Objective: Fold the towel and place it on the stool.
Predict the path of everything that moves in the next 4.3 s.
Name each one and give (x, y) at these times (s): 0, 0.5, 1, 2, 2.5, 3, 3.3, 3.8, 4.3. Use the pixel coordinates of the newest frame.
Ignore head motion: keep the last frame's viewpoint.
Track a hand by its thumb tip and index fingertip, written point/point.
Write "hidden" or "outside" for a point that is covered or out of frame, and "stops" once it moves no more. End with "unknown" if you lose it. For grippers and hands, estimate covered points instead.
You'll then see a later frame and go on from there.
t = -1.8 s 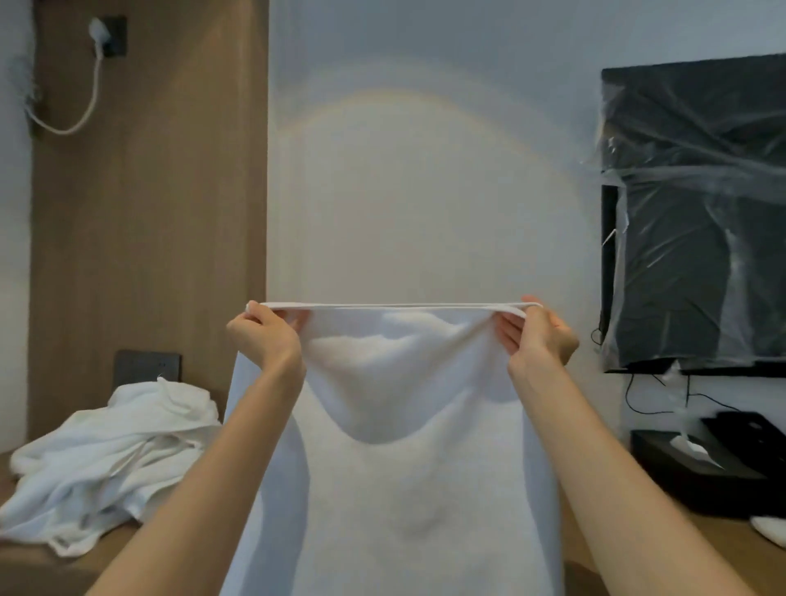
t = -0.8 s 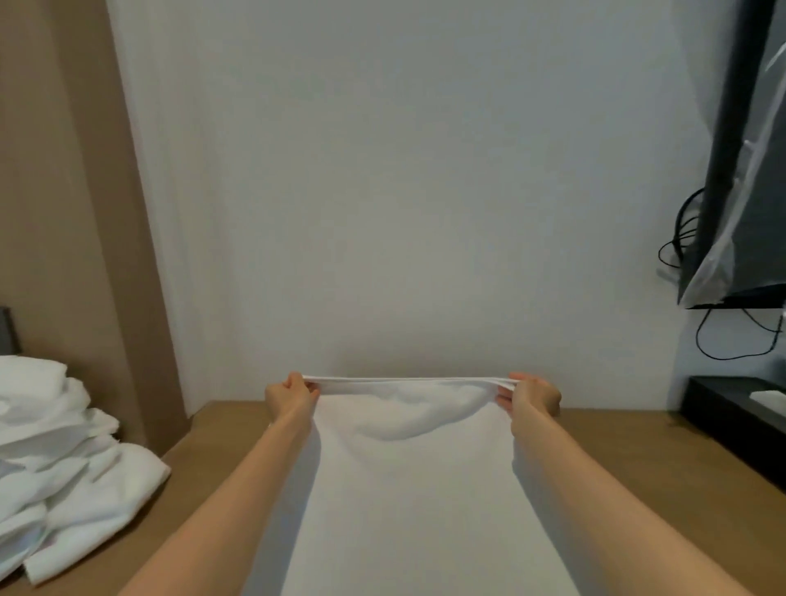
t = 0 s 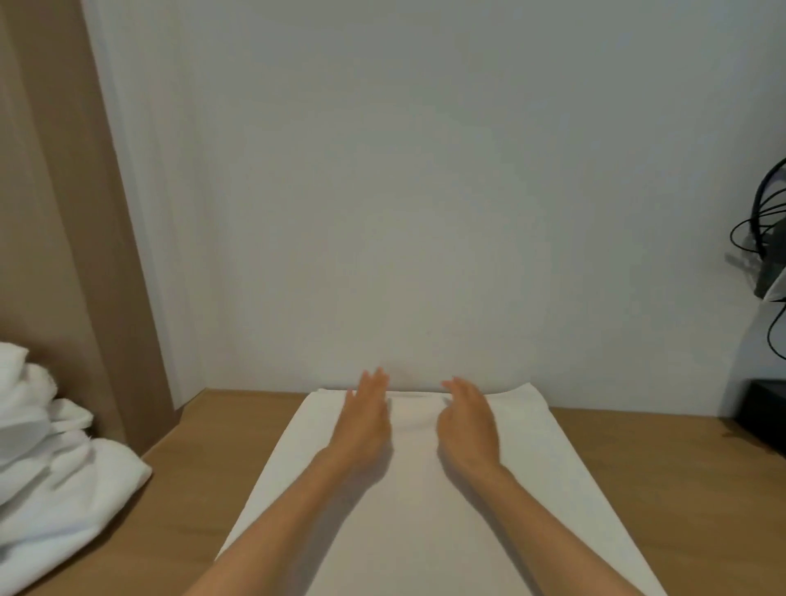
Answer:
left hand: (381, 399)/(378, 369) (378, 414)/(371, 392) (349, 407)/(332, 386) (305, 536)/(298, 488) outside/(369, 547) outside/(393, 584) outside outside outside
right hand: (455, 409)/(451, 376) (458, 417)/(463, 395) (495, 418)/(514, 400) (563, 560)/(568, 507) outside/(516, 553) outside/(499, 589) outside outside outside

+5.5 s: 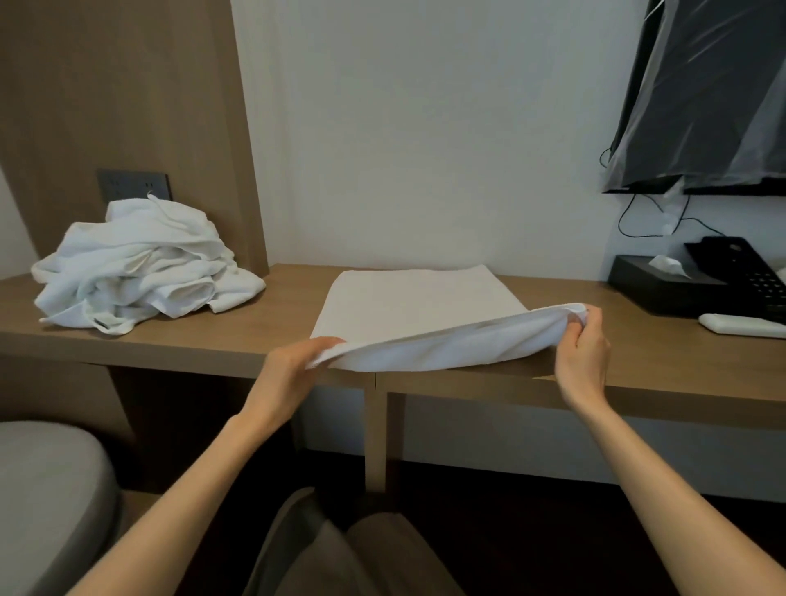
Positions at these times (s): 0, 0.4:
left hand: (335, 361)/(347, 340) (309, 294)/(306, 321)
right hand: (579, 318)/(569, 316) (564, 311)/(557, 309)

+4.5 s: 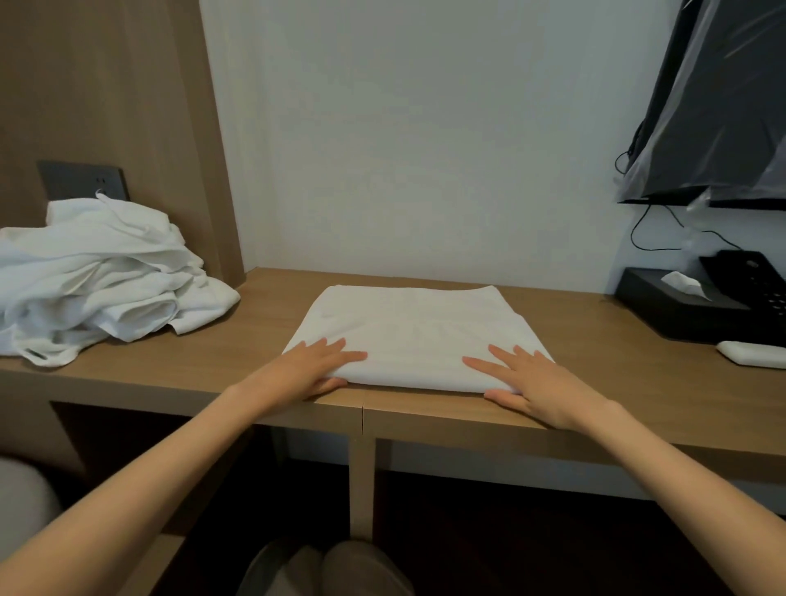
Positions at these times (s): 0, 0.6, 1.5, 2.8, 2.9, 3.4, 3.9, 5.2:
white towel: (415, 338) (424, 328) (419, 321) (421, 335) (421, 335) (421, 335) (421, 335) (385, 301)
left hand: (347, 380)/(366, 352) (300, 326)/(312, 313) (321, 261)/(317, 266) (315, 298)/(295, 295) (336, 286)/(326, 274) (408, 312)/(402, 298) (354, 311)/(346, 297) (320, 273)/(310, 265)
right hand: (486, 391)/(465, 356) (545, 346)/(539, 327) (524, 274)/(534, 274) (530, 307)/(532, 298) (498, 300)/(497, 285) (417, 316)/(421, 300) (477, 322)/(490, 307) (455, 267)/(464, 258)

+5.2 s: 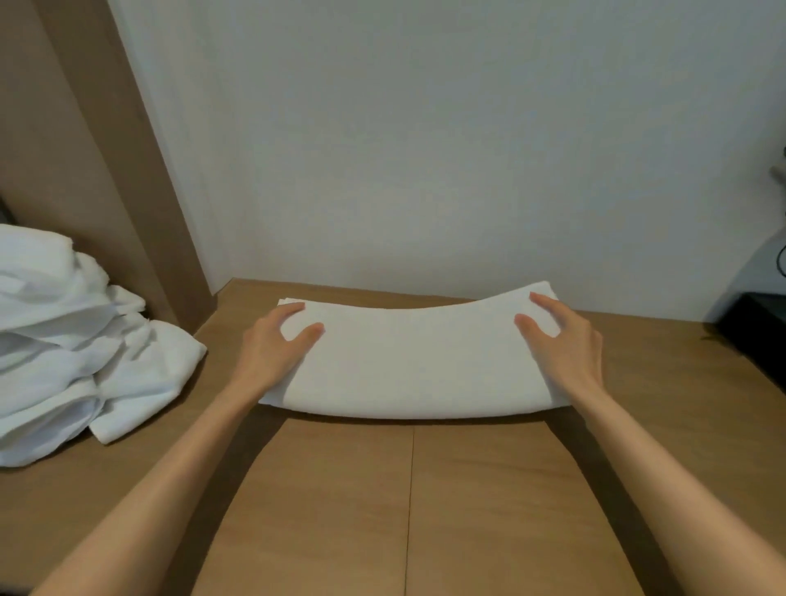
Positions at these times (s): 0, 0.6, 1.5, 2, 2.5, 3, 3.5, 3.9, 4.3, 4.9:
white towel: (415, 360) (323, 263) outside hidden hidden hidden hidden hidden hidden hidden
left hand: (319, 322)/(303, 302) (128, 221)/(104, 205) unknown
right hand: (522, 315)/(532, 295) (457, 187)/(463, 171) outside unknown

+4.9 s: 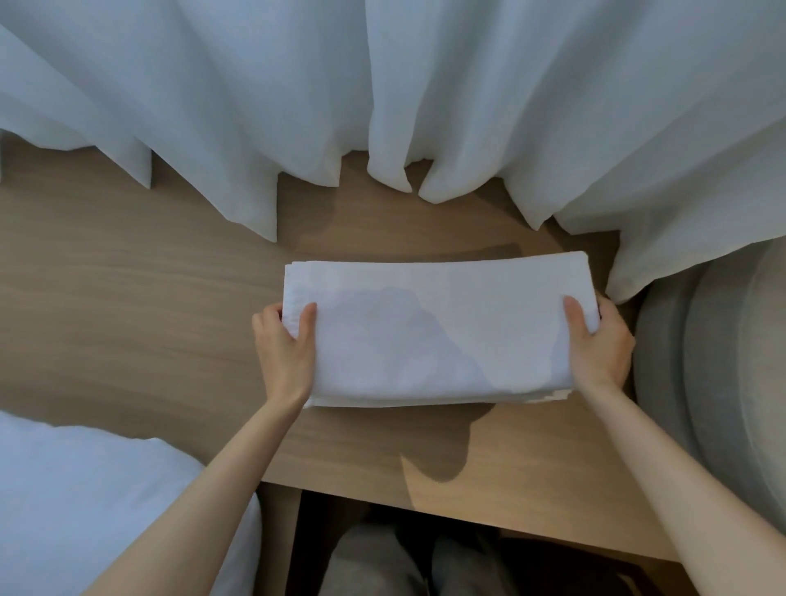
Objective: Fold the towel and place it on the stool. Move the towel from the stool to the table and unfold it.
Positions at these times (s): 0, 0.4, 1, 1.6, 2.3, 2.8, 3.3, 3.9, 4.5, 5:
left hand: (309, 304)/(296, 311) (321, 312)/(289, 316) (327, 291)/(293, 264) (376, 311)/(366, 273) (464, 330)/(467, 286) outside unknown
right hand: (569, 297)/(580, 299) (549, 312)/(562, 331) (551, 314)/(589, 277) (500, 320)/(516, 281) (607, 366)/(612, 321) outside unknown

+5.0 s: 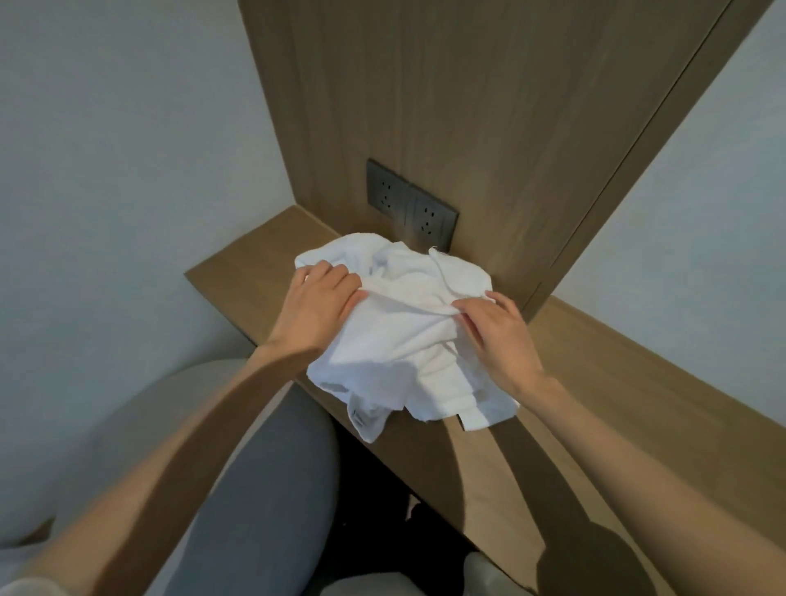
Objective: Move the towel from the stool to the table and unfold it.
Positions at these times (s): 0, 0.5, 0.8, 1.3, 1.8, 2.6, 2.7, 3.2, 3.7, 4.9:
white towel: (399, 332) (501, 298) outside outside outside outside outside (774, 509) outside (756, 592)
left hand: (361, 286)/(354, 290) (518, 138)/(509, 164) outside outside outside outside/(765, 434) (736, 436)/(719, 454) (670, 453)/(650, 455) (661, 554)/(632, 536) outside/(771, 482)
right hand: (463, 317)/(455, 311) (738, 203)/(708, 194) outside unknown

